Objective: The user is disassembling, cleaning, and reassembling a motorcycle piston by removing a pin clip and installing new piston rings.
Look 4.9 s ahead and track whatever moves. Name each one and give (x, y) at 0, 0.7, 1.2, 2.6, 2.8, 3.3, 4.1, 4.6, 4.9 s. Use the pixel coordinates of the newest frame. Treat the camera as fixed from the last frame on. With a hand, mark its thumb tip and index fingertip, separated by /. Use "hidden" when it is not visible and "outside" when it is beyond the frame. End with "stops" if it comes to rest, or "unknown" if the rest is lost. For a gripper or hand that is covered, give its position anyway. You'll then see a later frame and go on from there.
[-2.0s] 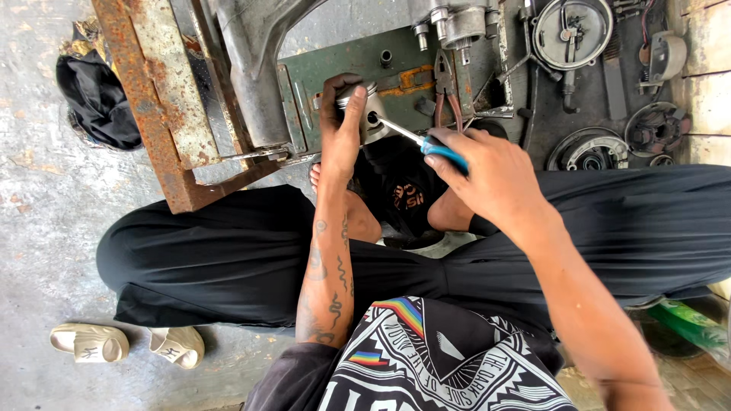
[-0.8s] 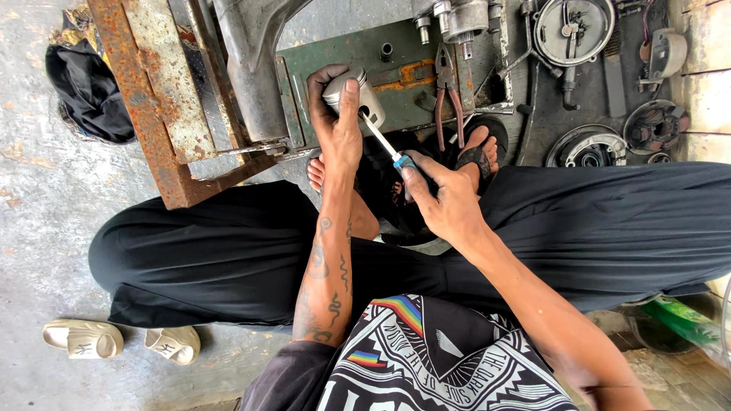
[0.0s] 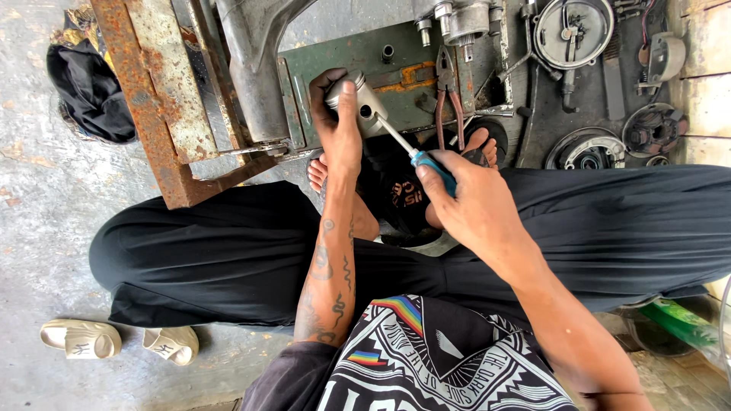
silver motorcycle piston: (360, 106) (352, 112) (353, 104) (354, 97) (367, 95) (398, 109) (386, 109) (367, 103) (368, 103)
blue-handled screwdriver: (420, 160) (408, 176) (416, 163) (411, 155) (424, 131) (469, 107) (455, 109) (429, 151) (427, 166)
left hand: (347, 85)/(343, 74) (311, 88)/(343, 82) (323, 87)/(332, 73) (326, 84)/(361, 72) (337, 81)/(361, 76) (366, 107)/(372, 66) (353, 111)/(369, 71) (341, 94)/(345, 68) (344, 91)/(348, 68)
right hand: (422, 168)/(422, 170) (412, 192)/(417, 173) (421, 171)/(421, 175) (416, 163)/(410, 168) (422, 148)/(421, 140) (437, 121)/(445, 112) (424, 128)/(436, 107) (423, 169)/(420, 140) (422, 181)/(414, 157)

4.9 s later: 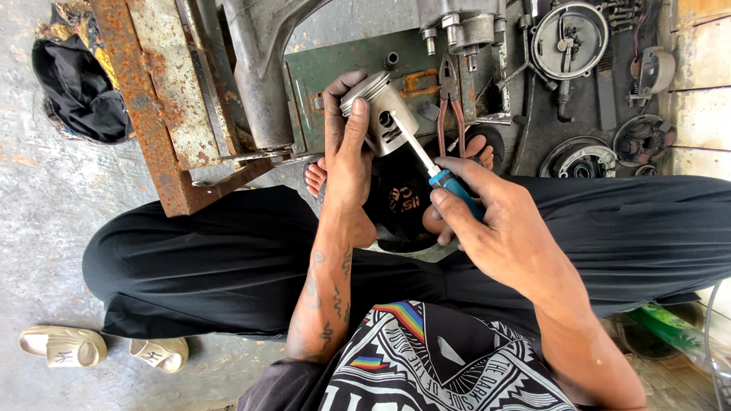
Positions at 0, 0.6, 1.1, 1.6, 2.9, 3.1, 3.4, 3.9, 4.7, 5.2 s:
silver motorcycle piston: (382, 114) (382, 124) (389, 126) (388, 123) (381, 114) (382, 113) (385, 118) (382, 120) (364, 117) (365, 122)
blue-handled screwdriver: (441, 179) (443, 178) (444, 171) (450, 162) (410, 152) (424, 161) (430, 167) (422, 168) (407, 116) (395, 114)
left hand: (358, 102)/(361, 78) (362, 106)/(370, 87) (370, 102)/(385, 92) (368, 99)/(345, 103) (362, 107)/(354, 101) (363, 96)/(359, 84) (367, 96)/(366, 86) (369, 99)/(367, 91) (331, 90)/(343, 78) (325, 97)/(364, 78)
right hand: (437, 195)/(428, 170) (446, 181)/(421, 177) (449, 168)/(432, 192) (456, 158)/(444, 190) (414, 157)/(402, 139) (429, 167)/(409, 157) (440, 168)/(418, 164) (428, 170)/(411, 163) (405, 131)/(422, 115) (404, 133)/(410, 106)

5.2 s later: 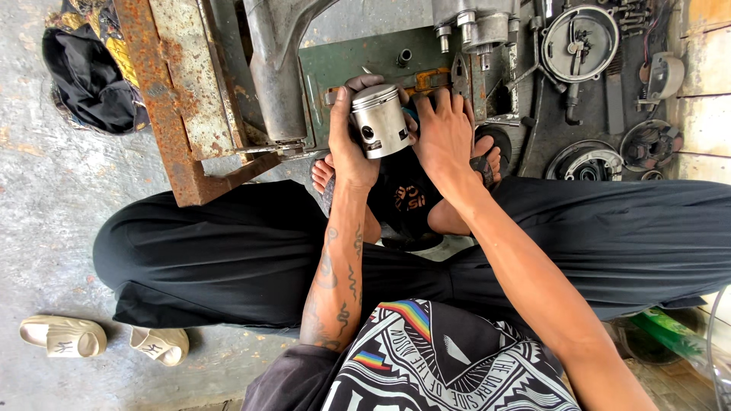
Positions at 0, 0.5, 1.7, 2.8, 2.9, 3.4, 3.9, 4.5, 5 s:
silver motorcycle piston: (380, 121) (374, 113) (377, 113) (382, 117) (383, 119) (392, 118) (396, 119) stops
blue-handled screwdriver: (407, 114) (443, 112) (420, 127) stops
red-handled pliers: (460, 83) (460, 83) (459, 90) (416, 178) stops
left hand: (342, 95)/(381, 77) (342, 89)/(366, 78) (350, 87)/(367, 79) (363, 86)/(385, 84) (367, 86)/(386, 85) (384, 94)/(393, 89) (388, 94)/(395, 89) (406, 102)/(403, 105) (404, 97)/(400, 102)
right hand: (415, 133)/(422, 107) (438, 126)/(445, 116) (436, 117)/(467, 99) (428, 191)/(412, 198) (428, 190)/(410, 198) (429, 170)/(414, 195) (427, 170)/(428, 198) (428, 175)/(419, 196) (424, 174)/(422, 195)

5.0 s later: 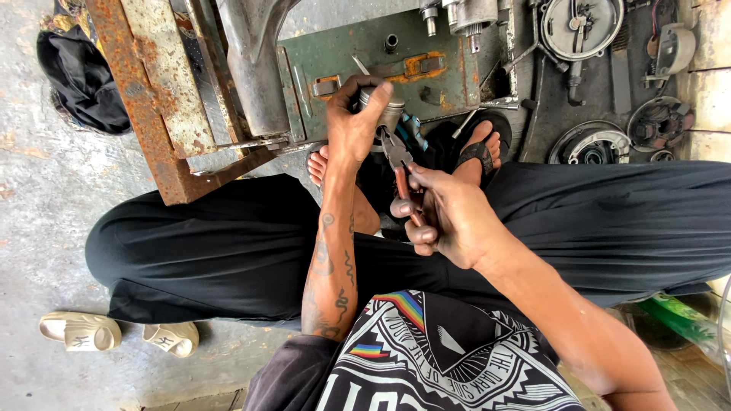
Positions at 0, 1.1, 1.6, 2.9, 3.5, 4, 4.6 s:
silver motorcycle piston: (384, 112) (367, 111) (371, 108) (369, 105) (366, 100) (370, 97) (371, 94)
red-handled pliers: (401, 167) (440, 129) (440, 117) (445, 75) (434, 69) stops
small piece of sandpaper: (429, 95) (429, 95) (429, 95) (429, 95) (436, 106) (397, 105) (424, 101)
left hand: (387, 85)/(385, 90) (350, 68)/(342, 75) (356, 72)/(350, 71) (339, 78)/(369, 71) (336, 80)/(339, 66) (357, 87)/(358, 65) (363, 95)/(363, 66)
right hand: (408, 165)/(407, 186) (453, 127)/(437, 142) (445, 117)/(442, 134) (448, 108)/(467, 101) (420, 105)/(429, 102) (400, 110)/(401, 101) (429, 93)/(428, 104)

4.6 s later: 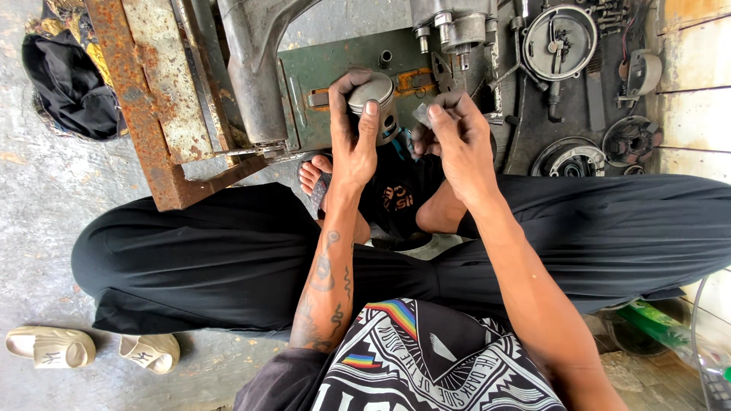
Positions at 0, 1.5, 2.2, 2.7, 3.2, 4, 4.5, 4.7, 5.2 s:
silver motorcycle piston: (375, 106) (395, 137) (392, 147) (389, 155) (390, 151) (391, 139) (386, 124) (386, 125) (387, 112)
small piece of sandpaper: (424, 114) (407, 103) (399, 111) (404, 118) (408, 117) (411, 115) (400, 133) (401, 135) (404, 129)
left hand: (368, 107)/(367, 80) (391, 103)/(409, 107) (396, 106)/(404, 118) (403, 111)/(405, 125) (405, 114)/(405, 124) (393, 104)/(401, 109) (383, 103)/(389, 93) (387, 108)/(392, 94) (397, 110)/(398, 89)
right hand: (430, 106)/(428, 117) (415, 100)/(406, 94) (406, 104)/(394, 102) (409, 115)/(405, 113) (419, 116)/(410, 112) (424, 113)/(421, 106) (404, 133)/(405, 129) (405, 135)/(405, 135) (406, 129)/(407, 131)

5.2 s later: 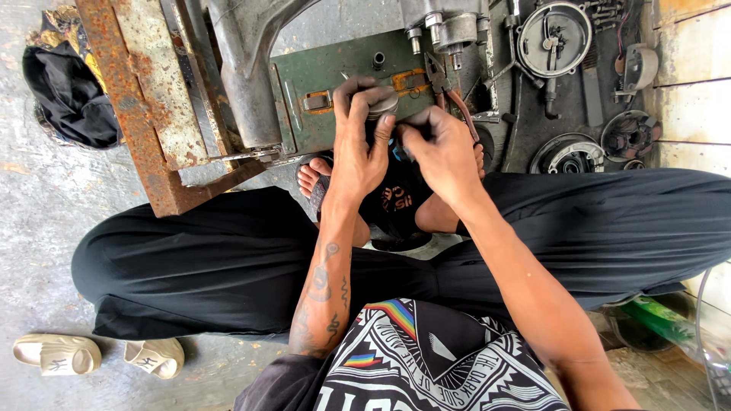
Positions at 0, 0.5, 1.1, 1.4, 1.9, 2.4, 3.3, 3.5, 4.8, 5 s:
silver motorcycle piston: (380, 113) (374, 111) (377, 112) (381, 114) (381, 114) (380, 123) (378, 116) (394, 113) (356, 115) (358, 123)
small piece of sandpaper: (400, 129) (404, 136) (402, 133) (401, 132) (401, 129) (403, 134) (407, 166) (417, 149) (463, 153) (445, 157)
left hand: (390, 111)/(390, 90) (379, 109)/(380, 90) (384, 115)/(387, 91) (384, 113)/(387, 92) (387, 116)/(389, 95) (385, 108)/(385, 92) (385, 114)/(390, 94) (403, 118)/(406, 92) (342, 103)/(348, 81) (327, 112)/(344, 87)
right hand: (401, 130)/(402, 131) (400, 150)/(400, 124) (405, 131)/(402, 134) (404, 139)/(408, 130) (402, 132)/(404, 138) (405, 135)/(396, 124) (415, 171)/(400, 156) (429, 155)/(403, 146) (469, 163)/(430, 120) (449, 165)/(422, 129)

